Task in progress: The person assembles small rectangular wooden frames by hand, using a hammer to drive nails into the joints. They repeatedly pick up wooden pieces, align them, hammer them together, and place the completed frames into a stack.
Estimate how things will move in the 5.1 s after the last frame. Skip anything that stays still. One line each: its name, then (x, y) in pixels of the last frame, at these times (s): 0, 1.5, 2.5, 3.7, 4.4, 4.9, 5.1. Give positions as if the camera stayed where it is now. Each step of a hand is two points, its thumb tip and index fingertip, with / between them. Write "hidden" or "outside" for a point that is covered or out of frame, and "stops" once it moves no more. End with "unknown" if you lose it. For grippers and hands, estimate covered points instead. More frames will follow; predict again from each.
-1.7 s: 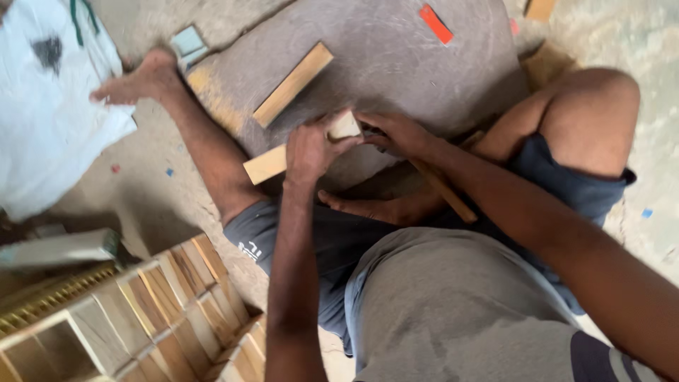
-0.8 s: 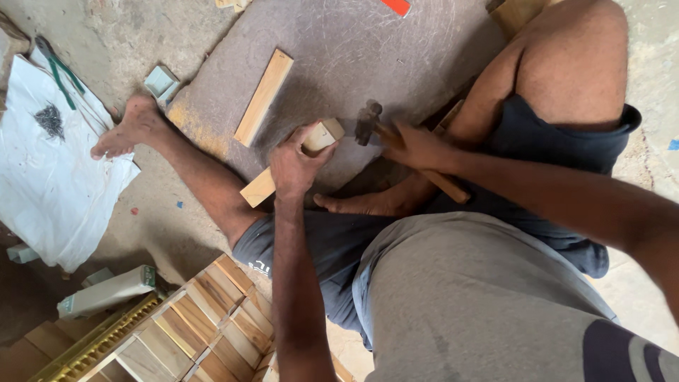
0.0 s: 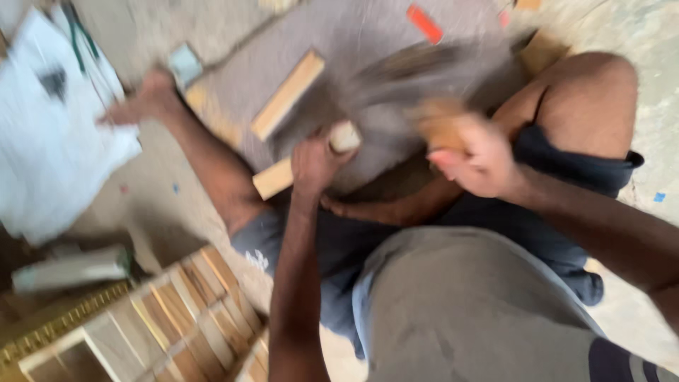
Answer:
hammer with wooden handle: (435, 106) (394, 159) (394, 159) (430, 98) (455, 122) (431, 132) (440, 112)
small wooden frame: (301, 164) (319, 145) (289, 159) (297, 156) (298, 160) (295, 151) (299, 157)
long wooden slat: (287, 94) (301, 32) (286, 154) (294, 153) (294, 157) hidden hidden
left hand: (358, 145)/(343, 113) (274, 183)/(274, 178) (334, 132)/(312, 105) (345, 132)/(325, 101) (352, 138)/(309, 84) (243, 150)/(243, 129) (249, 176)/(239, 164)
right hand: (433, 157)/(426, 131) (342, 21)/(344, 39) (410, 143)/(404, 142) (421, 155)/(426, 138) (428, 163)/(432, 155) (445, 182)/(445, 171) (447, 168)/(453, 164)

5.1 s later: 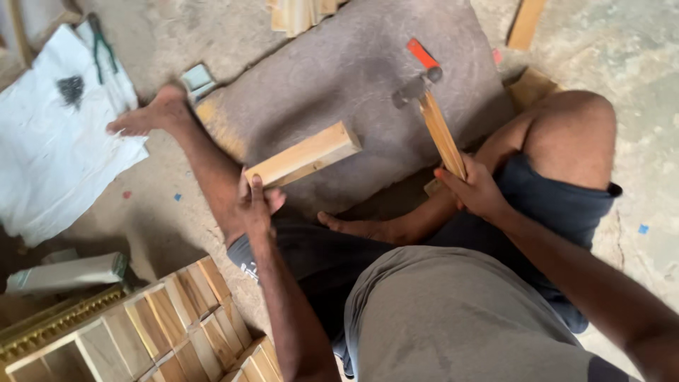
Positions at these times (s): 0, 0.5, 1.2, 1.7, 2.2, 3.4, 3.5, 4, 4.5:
hammer with wooden handle: (435, 122) (424, 132) (391, 161) (432, 144) (408, 141) (440, 144) stops
small wooden frame: (302, 157) (306, 150) (310, 150) (305, 156) (299, 162) outside outside outside outside
left hand: (255, 169)/(244, 159) (358, 137)/(346, 111) (353, 139)/(347, 116) (359, 149)/(326, 89) (358, 139)/(351, 128) outside outside outside (224, 230)/(208, 219)
right hand: (440, 173)/(445, 171) (436, 181)/(438, 173) (426, 182)/(425, 156) (434, 168)/(438, 144) (425, 177)/(430, 152) (384, 184)/(377, 167) (386, 185)/(380, 167) (391, 181)/(382, 165) (382, 213)/(375, 207)

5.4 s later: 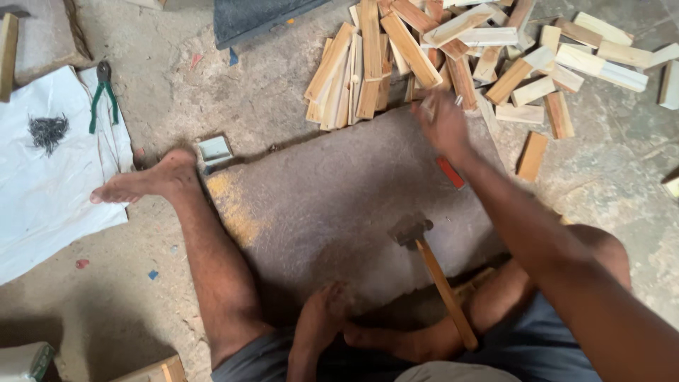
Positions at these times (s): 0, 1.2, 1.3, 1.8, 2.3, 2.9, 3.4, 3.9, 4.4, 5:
hammer with wooden handle: (437, 276) (437, 276) (437, 276) (437, 276) (437, 276) (437, 276) (437, 276) (437, 276) (433, 241) (515, 246)
long wooden slat: hidden (297, 308) (289, 309) (300, 307) (301, 288) (302, 294) (325, 260) (325, 261) (318, 266) (315, 260)
short orange-brown wooden piece: (532, 156) (532, 156) (532, 156) (570, 146) (545, 172) (371, 255) (369, 238) (364, 238) (374, 249) (320, 218)
left hand: (348, 308)/(343, 283) (271, 282)/(285, 267) (256, 284)/(273, 270) (272, 275)/(291, 263) (265, 266)/(289, 244) (245, 276)/(270, 250) (372, 249)/(359, 220) (366, 250)/(355, 225) stops
right hand: (417, 111)/(425, 99) (546, 119)/(547, 116) (576, 112)/(587, 111) (522, 131)/(546, 108) (492, 171)/(482, 153) (365, 262)/(355, 232) (362, 248)/(354, 218) (360, 252)/(355, 220) (453, 287)/(450, 266) (487, 307)/(483, 290)

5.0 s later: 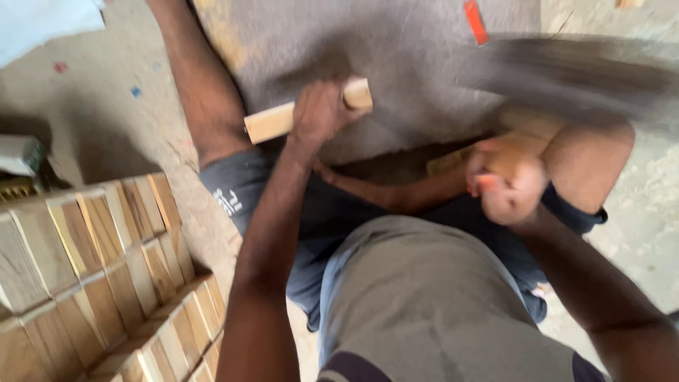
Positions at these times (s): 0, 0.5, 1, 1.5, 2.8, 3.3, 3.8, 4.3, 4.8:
hammer with wooden handle: (530, 122) (426, 132) (426, 167) stops
long wooden slat: (306, 111) (293, 88) (322, 120) (318, 125) (336, 107) (321, 115) (252, 62) (302, 108) (301, 109)
short orange-brown wooden piece: (314, 52) outside (268, 97) (266, 100) (277, 87) (266, 95) (315, 115) hidden hidden
short wooden piece: hidden hidden outside outside (396, 108) (409, 115) (386, 106) (364, 97) (364, 98)
left hand: (366, 116)/(356, 88) (246, 57)/(248, 47) (279, 116)/(265, 125) (280, 122)/(263, 128) (383, 130)/(375, 123) (355, 115)/(344, 93) (265, 4)/outside (364, 114)/(359, 78) (363, 111)/(358, 77)
right hand: (472, 186)/(475, 167) (443, 186)/(442, 173) outside outside (413, 120)/(426, 105) (417, 111)/(417, 87) (385, 121)/(385, 84) (360, 114)/(359, 77) (359, 113)/(356, 76)

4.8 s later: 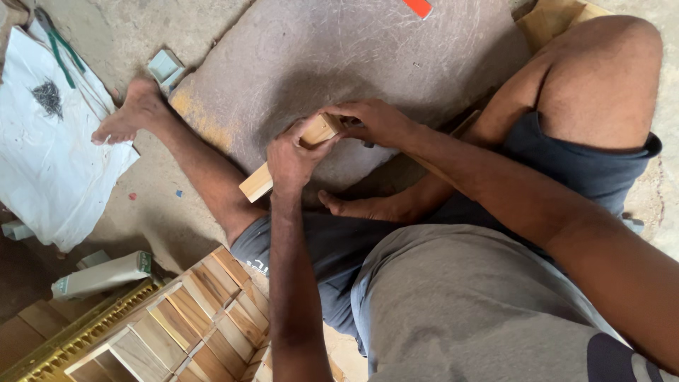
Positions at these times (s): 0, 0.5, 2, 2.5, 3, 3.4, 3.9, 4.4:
hammer with wooden handle: (424, 164) (424, 164) (413, 137) (400, 166) stops
long wooden slat: (289, 158) (295, 156) (292, 135) (324, 150) (307, 134) (307, 134) (290, 152) (283, 157)
short orange-brown wooden piece: hidden hidden hidden (323, 109) (311, 99) (311, 99) hidden hidden
short wooden piece: (336, 125) (344, 123) hidden (267, 184) (250, 177) (250, 177) hidden hidden
long pale wooden slat: hidden hidden hidden outside outside (349, 122) (266, 156) (277, 152)
left hand: (339, 138)/(320, 110) (340, 135)/(323, 110) (262, 164)/(227, 146) (270, 154)/(264, 145) (228, 150)/(222, 140) (274, 178)/(261, 159) (311, 128)/(280, 106) (319, 123)/(295, 96)
right hand: (338, 139)/(323, 107) (376, 135)/(377, 96) (441, 162)/(444, 154) outside outside (398, 137)/(392, 154) (379, 164)/(378, 148) (374, 162)/(378, 137)

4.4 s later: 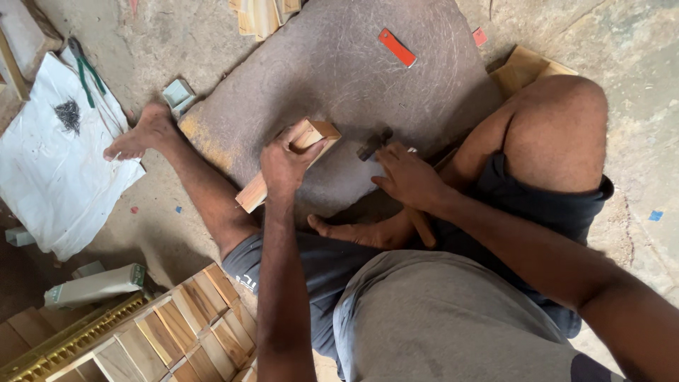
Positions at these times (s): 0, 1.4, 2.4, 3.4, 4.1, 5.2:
hammer with wooden handle: (401, 186) (539, 195) (437, 79) (544, 117) (403, 142) (389, 150)
long wooden slat: (289, 175) (319, 157) (334, 142) (332, 133) (292, 154) (289, 177)
long pale wooden slat: (284, 167) (290, 165) (299, 157) (296, 147) (266, 176) hidden
left hand: (325, 141)/(305, 117) (336, 139)/(300, 102) (340, 133)/(316, 108) (341, 123)/(298, 89) (241, 176)/(229, 158) (342, 164)/(322, 146)
right hand: (374, 180)/(379, 157) (457, 211)/(449, 181) (439, 109)/(443, 84) (493, 137)/(454, 124) (420, 173)/(432, 178) (406, 189)/(411, 183)

